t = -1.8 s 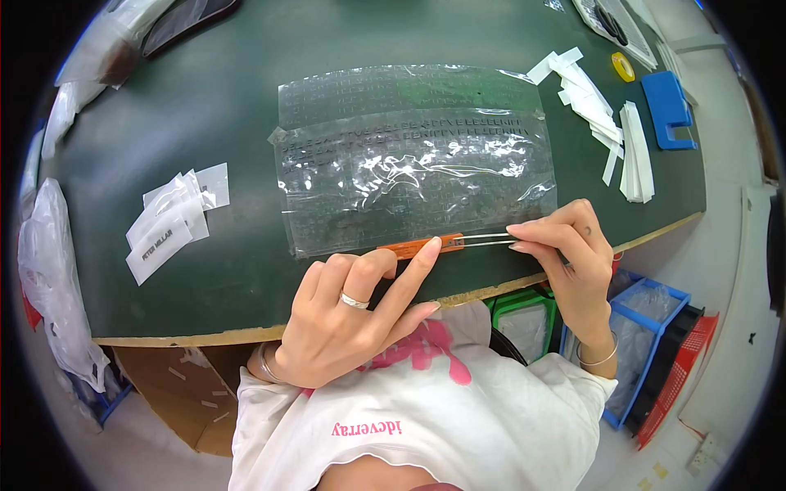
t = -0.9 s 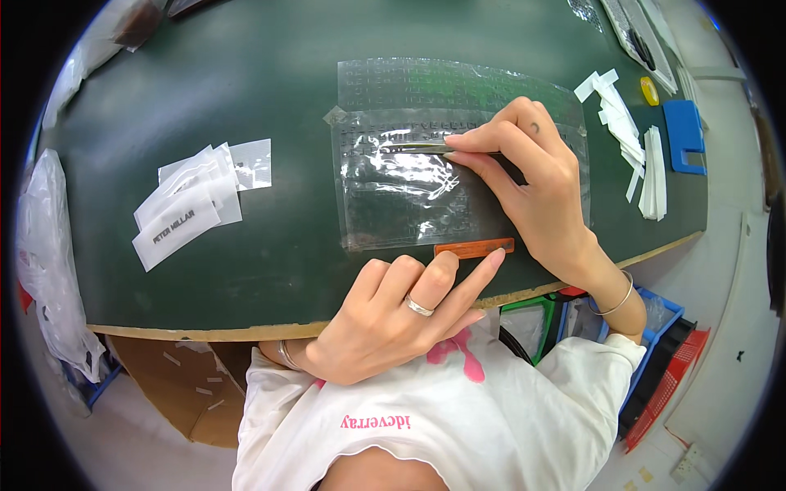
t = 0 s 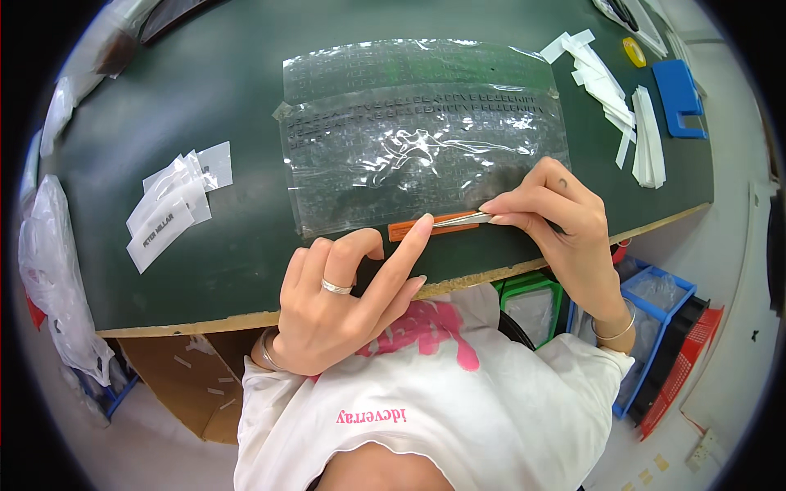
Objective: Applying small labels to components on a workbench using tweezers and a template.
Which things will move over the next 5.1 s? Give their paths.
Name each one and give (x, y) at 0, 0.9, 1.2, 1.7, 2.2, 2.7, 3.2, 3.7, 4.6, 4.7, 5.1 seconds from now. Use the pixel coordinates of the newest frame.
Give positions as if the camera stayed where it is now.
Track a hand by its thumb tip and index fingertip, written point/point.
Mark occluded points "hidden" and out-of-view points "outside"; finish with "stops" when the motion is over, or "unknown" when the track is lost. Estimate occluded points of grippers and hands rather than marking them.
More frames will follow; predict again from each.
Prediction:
metal tweezers: (476, 218) (451, 146) (354, 132) (349, 138) (447, 222) (475, 219) (570, 181) stops
narrow translucent tape strip: hidden hidden hidden hidden hidden hidden hidden (595, 60) (460, 326) (465, 318) (435, 316)
left hand: (401, 273)/(419, 226) (417, 272)/(431, 229) (420, 273)/(434, 231) (408, 276)/(423, 240) (366, 276)/(390, 231) (389, 275)/(390, 230) (427, 305)/(416, 222) (429, 317)/(412, 225) (427, 329)/(458, 297) (424, 330)/(459, 297) (416, 330)/(450, 291)
right hand: (504, 217)/(494, 205) (471, 155)/(465, 133) (390, 135)/(378, 116) (397, 137)/(387, 122) (475, 223)/(465, 206) (498, 226)/(498, 206) (601, 108)/(609, 84) (585, 61)/(587, 49) (445, 352)/(455, 306) (450, 354)/(465, 315) (446, 313)/(454, 310)

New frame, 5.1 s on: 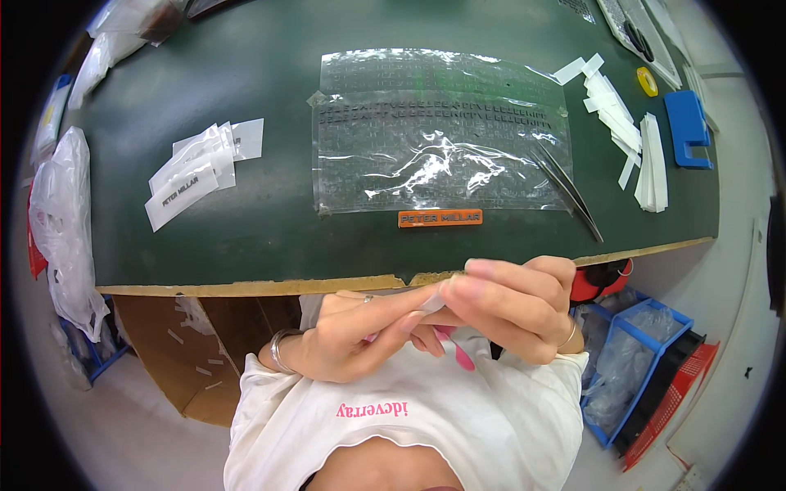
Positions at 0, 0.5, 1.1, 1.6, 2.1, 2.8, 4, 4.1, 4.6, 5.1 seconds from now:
narrow translucent tape strip: (432, 303) (396, 311) (395, 313) (384, 312) (475, 324) (448, 245) (445, 217) stops
wide white label backing strip: hidden hidden hidden hidden hidden hidden (651, 165) (652, 164) (491, 267) (483, 360)
left hand: (412, 318)/(449, 281) (380, 314)/(415, 295) (374, 317)/(414, 297) (372, 314)/(409, 291) (232, 327)/(232, 330) (396, 251)/(390, 244) (391, 303)/(396, 299) (410, 343)/(422, 333) (431, 332)/(469, 238) (457, 334)/(481, 282)
right hand: (443, 301)/(451, 297) (415, 307)/(416, 301) (410, 310)/(407, 299) (409, 316)/(403, 307) (478, 320)/(496, 319) (483, 231)/(497, 217) (652, 165)/(655, 169) (655, 159)/(659, 164) (501, 255)/(507, 224) (457, 339)/(490, 326)

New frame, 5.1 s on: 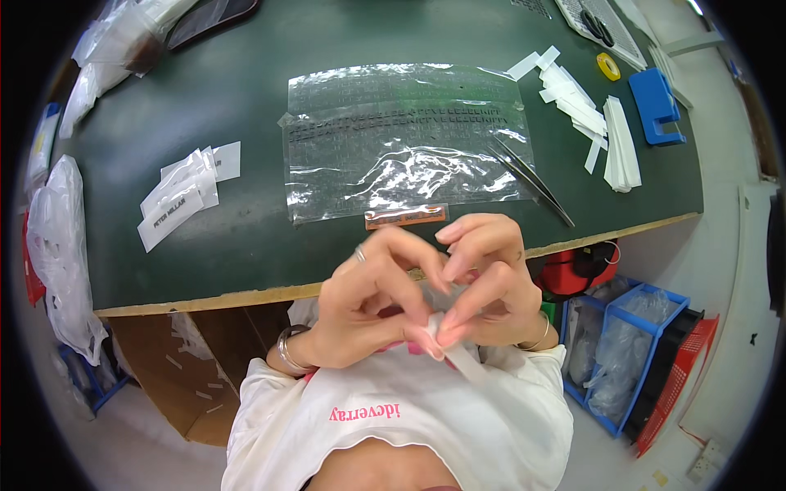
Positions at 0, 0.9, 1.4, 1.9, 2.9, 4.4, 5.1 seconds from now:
metal tweezers: (536, 182) (536, 182) (536, 182) (536, 182) (536, 182) (533, 124) (468, 208)
narrow translucent tape strip: (407, 216) (406, 220) (384, 222) (395, 217) hidden hidden hidden
wide white label backing strip: (454, 347) (302, 250) (310, 246) (319, 233) (458, 246) (179, 184) (179, 184)
left hand: (430, 326)/(440, 270) (327, 229)/(301, 211) (330, 226)/(307, 201) (342, 234)/(326, 231) (413, 298)/(440, 267) (360, 266)/(384, 240) (373, 275)/(395, 233)
right hand: (430, 331)/(455, 313) (443, 213)/(473, 193) (376, 285)/(368, 225) (431, 200)/(457, 189) (477, 225)/(486, 183) (546, 132)/(543, 118) (503, 207)/(489, 191)

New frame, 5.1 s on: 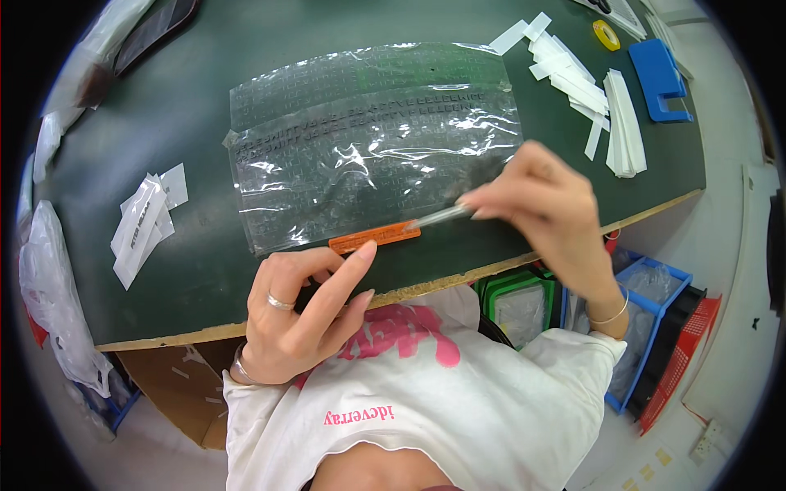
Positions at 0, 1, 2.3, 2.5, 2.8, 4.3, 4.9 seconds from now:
metal tweezers: (451, 214) (510, 145) (417, 226) (420, 226) (448, 213) (386, 232) (502, 66)
left hand: (353, 292)/(368, 252) (394, 289)/(386, 230) (362, 290)/(362, 233) (369, 289)/(368, 232) (373, 296)/(362, 236) (327, 280)/(336, 242) (347, 287)/(344, 241)
right hand: (493, 207)/(475, 192) (532, 154)/(526, 131) (458, 225)/(438, 209) (457, 228)/(441, 211) (480, 219)/(467, 198) (432, 229)/(408, 213) (526, 87)/(523, 61)

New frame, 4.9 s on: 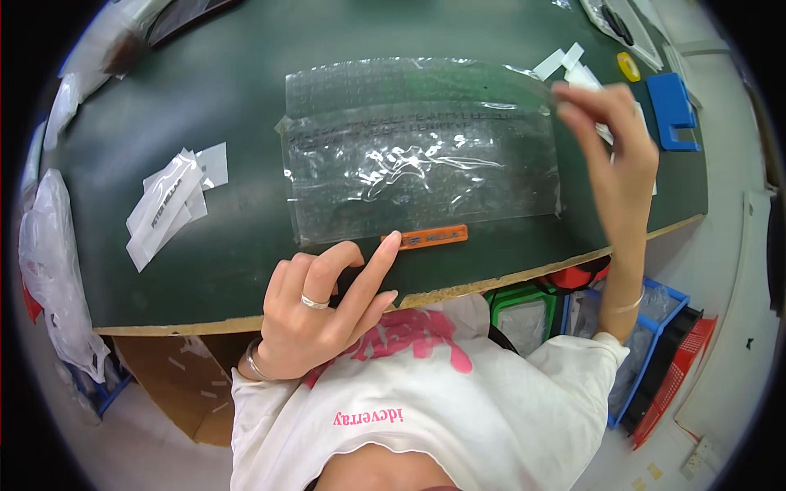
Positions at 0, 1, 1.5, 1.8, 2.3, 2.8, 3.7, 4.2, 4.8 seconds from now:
metal tweezers: (548, 93) (572, 9) (572, 13) (509, 119) (482, 192) (569, 164) (602, 173) stops
narrow translucent tape strip: hidden hidden hidden hidden hidden hidden (465, 358) (436, 340) (439, 311)
left hand: (384, 286)/(388, 240) (412, 307)/(409, 244) (411, 309)/(409, 244) (412, 310)/(405, 247) (431, 303)/(442, 252) (436, 289)/(451, 241) (440, 347)/(474, 328) (411, 338)/(441, 314) (290, 348)/(296, 333)
right hand: (564, 114)/(565, 91) (579, 13)/(580, 7) (576, 15)/(579, 12) (540, 84)/(532, 71) (504, 177)/(497, 170) (575, 177)/(573, 152) (455, 358)/(468, 360) (431, 326)/(439, 322) (427, 374)/(432, 377)

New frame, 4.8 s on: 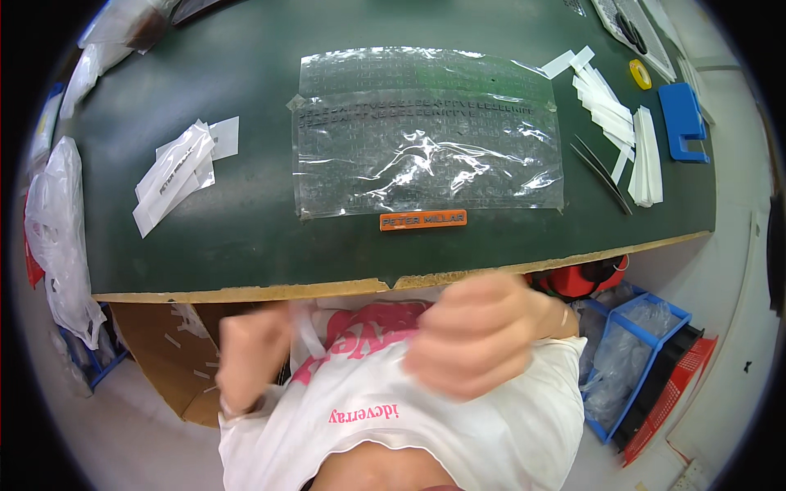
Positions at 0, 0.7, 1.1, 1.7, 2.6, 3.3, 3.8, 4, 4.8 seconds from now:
narrow translucent tape strip: (431, 291) (436, 256) (424, 219) stops
wide white label backing strip: hidden hidden hidden (644, 145) (644, 145) (495, 276) (470, 288) (482, 298) (421, 302)
left hand: (284, 328)/(291, 314) (389, 267)/(381, 257) (380, 209)/(362, 229) (372, 261)/(363, 271) (459, 345)/(499, 340) (442, 303)/(472, 224) (433, 274)/(460, 231) (434, 281)/(457, 243) (426, 326)/(415, 286)
right hand: (415, 358)/(420, 360) (472, 249)/(483, 236) (458, 208)/(472, 191) (647, 157)/(652, 150) (646, 161)/(653, 153) (488, 225)/(501, 194) (467, 237)/(475, 234) (472, 235)/(484, 228) (562, 351)/(581, 323)

